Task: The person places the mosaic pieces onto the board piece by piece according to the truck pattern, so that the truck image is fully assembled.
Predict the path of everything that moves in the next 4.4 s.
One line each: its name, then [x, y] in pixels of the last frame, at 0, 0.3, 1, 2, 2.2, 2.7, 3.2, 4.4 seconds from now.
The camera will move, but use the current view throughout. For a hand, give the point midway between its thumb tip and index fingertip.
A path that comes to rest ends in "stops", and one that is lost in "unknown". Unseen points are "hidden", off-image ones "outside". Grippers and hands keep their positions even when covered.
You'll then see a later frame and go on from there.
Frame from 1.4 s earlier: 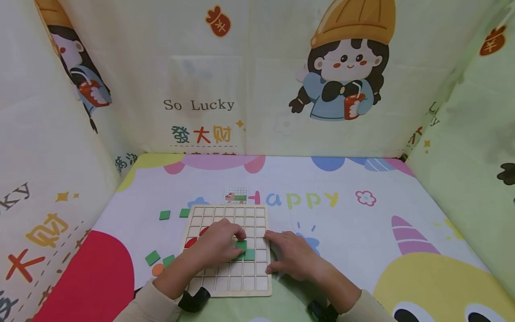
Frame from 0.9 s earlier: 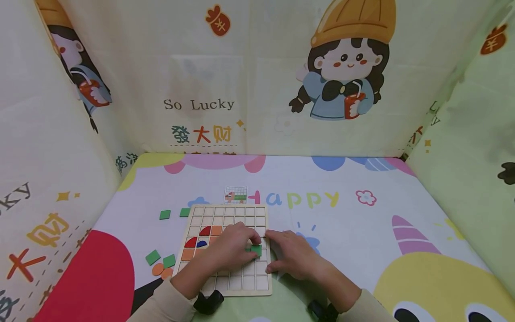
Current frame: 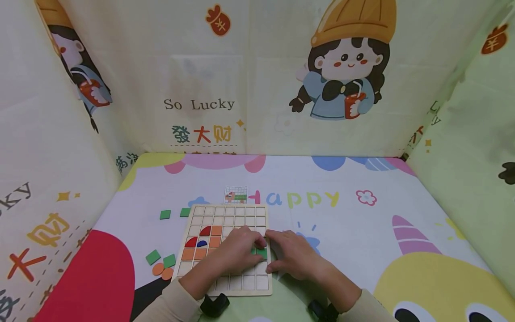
left hand: [265, 256] [264, 257] [253, 253] [203, 242] [191, 243] [172, 250] [170, 257] [168, 258]

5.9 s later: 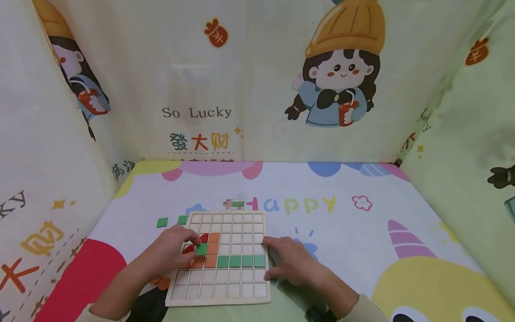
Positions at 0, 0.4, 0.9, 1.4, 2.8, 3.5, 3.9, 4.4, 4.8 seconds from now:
green square tile: [202, 250] [227, 252] [242, 251] [253, 249] [259, 249] stops
left hand: [198, 257] [222, 256] [241, 254] [252, 252] [257, 249] [229, 241] [204, 244] [176, 251] [160, 260]

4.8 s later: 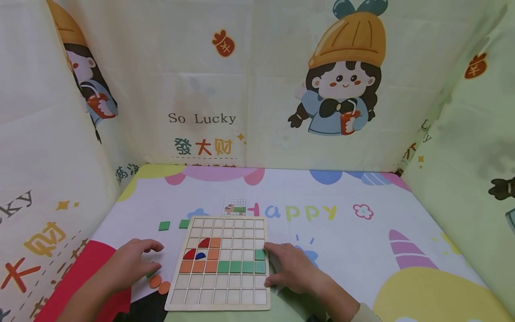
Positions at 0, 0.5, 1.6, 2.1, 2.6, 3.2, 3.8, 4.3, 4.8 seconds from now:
green square tile: [150, 274] [150, 269] [152, 264] [178, 255] [220, 247] [240, 249] [248, 254] stops
left hand: [161, 263] [152, 275] [148, 272] [174, 264] [217, 253] [238, 252] [247, 256] [248, 256] [239, 248]

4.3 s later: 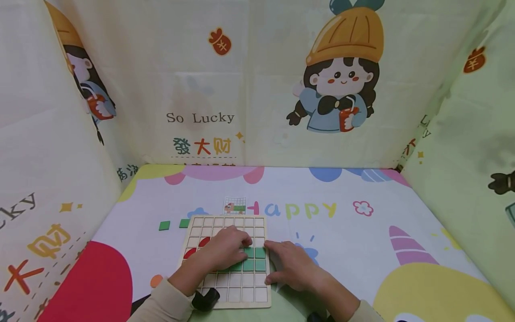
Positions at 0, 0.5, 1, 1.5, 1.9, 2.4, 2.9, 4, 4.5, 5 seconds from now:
green square tile: [184, 224] [184, 224] [184, 224] [184, 224] [184, 224] [184, 223] [184, 226] [185, 228] [201, 233] [216, 238]
left hand: [248, 254] [239, 247] [208, 241] [186, 234] [184, 230] [183, 229] [183, 230] [184, 231] [201, 237] [217, 242]

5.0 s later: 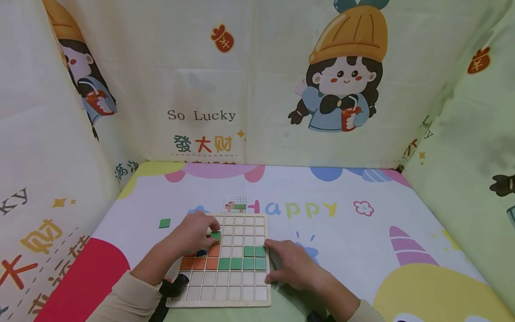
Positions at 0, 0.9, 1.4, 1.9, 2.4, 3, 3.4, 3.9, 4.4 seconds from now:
green square tile: [216, 236] [232, 247] [236, 250] stops
left hand: [217, 240] [234, 251] [239, 253] [241, 253] [237, 248] [240, 252] [239, 253] [215, 241] [185, 233]

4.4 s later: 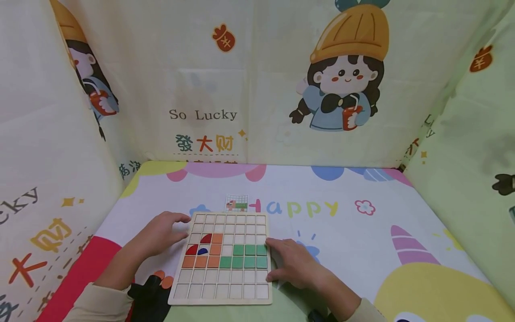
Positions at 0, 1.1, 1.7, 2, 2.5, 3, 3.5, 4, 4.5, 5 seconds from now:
green square tile: hidden [166, 222] [166, 228] [171, 231] [186, 233] [202, 238] [214, 241] [222, 245] [226, 249] [227, 250]
left hand: [187, 232] [165, 230] [162, 232] [168, 235] [184, 238] [200, 244] [214, 246] [222, 249] [226, 252] [226, 254]

